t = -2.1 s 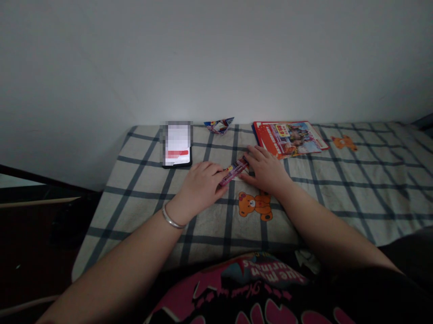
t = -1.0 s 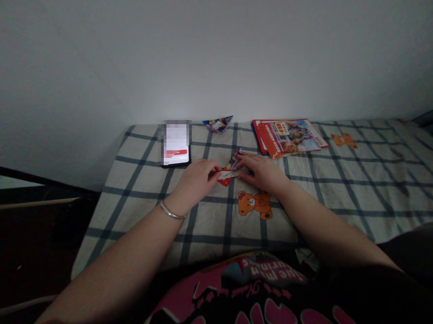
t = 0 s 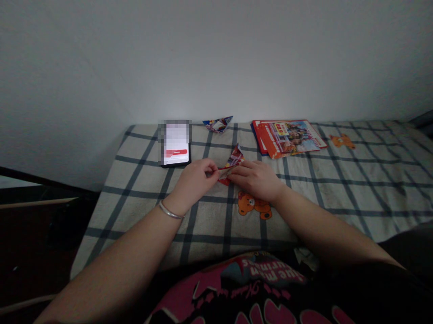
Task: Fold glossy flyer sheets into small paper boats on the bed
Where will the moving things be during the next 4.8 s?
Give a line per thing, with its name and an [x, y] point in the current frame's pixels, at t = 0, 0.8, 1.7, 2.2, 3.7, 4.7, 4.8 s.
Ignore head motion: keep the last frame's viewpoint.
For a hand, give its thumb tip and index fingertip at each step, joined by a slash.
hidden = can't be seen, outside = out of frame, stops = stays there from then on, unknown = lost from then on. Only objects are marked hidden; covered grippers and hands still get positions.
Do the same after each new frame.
right hand: [234, 180]/[230, 179] [233, 179]/[229, 178] [227, 175]/[232, 178] [226, 176]/[230, 177] [234, 179]/[225, 179] [237, 181]/[224, 175] [237, 180]/[223, 175]

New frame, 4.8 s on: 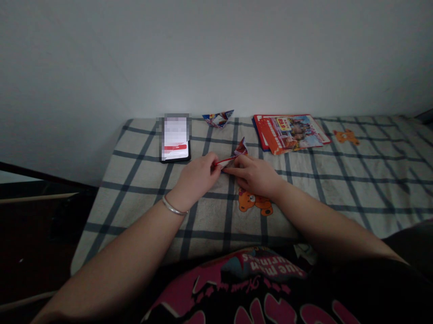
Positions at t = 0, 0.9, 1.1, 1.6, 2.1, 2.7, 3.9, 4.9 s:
left hand: [219, 166]/[216, 167] [219, 172]/[217, 170] [219, 171]/[217, 168] [217, 172]/[222, 167] [226, 174]/[225, 174] [225, 176]/[229, 169] [227, 170]/[229, 166] [218, 167]/[222, 158]
right hand: [238, 176]/[223, 171] [238, 178]/[224, 174] [241, 177]/[231, 176] [241, 166]/[238, 155] [241, 167]/[239, 167] [243, 161]/[244, 147] [239, 168]/[235, 164] [246, 157]/[240, 145]

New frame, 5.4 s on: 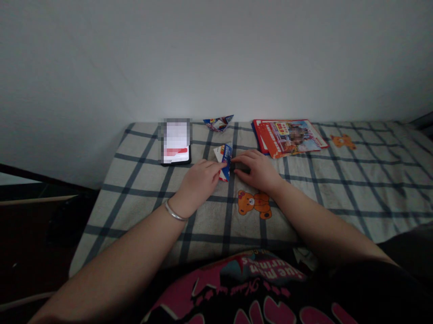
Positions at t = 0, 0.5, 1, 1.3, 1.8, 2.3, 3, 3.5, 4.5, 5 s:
partly folded glossy flyer: [225, 161] [224, 160] [227, 172] [228, 172] [227, 168] [221, 164] [219, 163] stops
left hand: [219, 171]/[227, 166] [224, 173]/[224, 171] [225, 175]/[230, 170] [225, 175]/[229, 171] [224, 178]/[230, 174] [225, 179]/[227, 179] [223, 181]/[233, 177] [222, 182]/[233, 173] [225, 181]/[234, 175] [221, 180]/[232, 173]
right hand: [235, 171]/[230, 163] [230, 183]/[228, 168] [236, 175]/[235, 177] [239, 176]/[238, 176] [235, 175]/[237, 175] [234, 172]/[238, 173] [237, 170]/[237, 169] [245, 168]/[238, 168] [241, 171]/[237, 160] [247, 171]/[239, 163]

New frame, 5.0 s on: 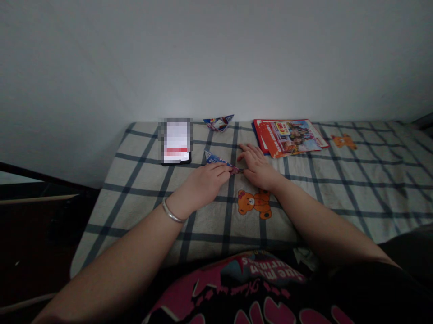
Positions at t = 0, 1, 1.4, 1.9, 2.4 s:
partly folded glossy flyer: [219, 161] [223, 165] [225, 164] [227, 152] [219, 156]
left hand: [221, 180]/[232, 173] [222, 173]/[227, 156] [223, 171]/[233, 163] [222, 171]/[217, 140] [223, 166]/[217, 143]
right hand: [247, 171]/[239, 163] [235, 170]/[235, 167] [236, 169]/[236, 167] [238, 169]/[236, 162] [233, 174]/[231, 168]

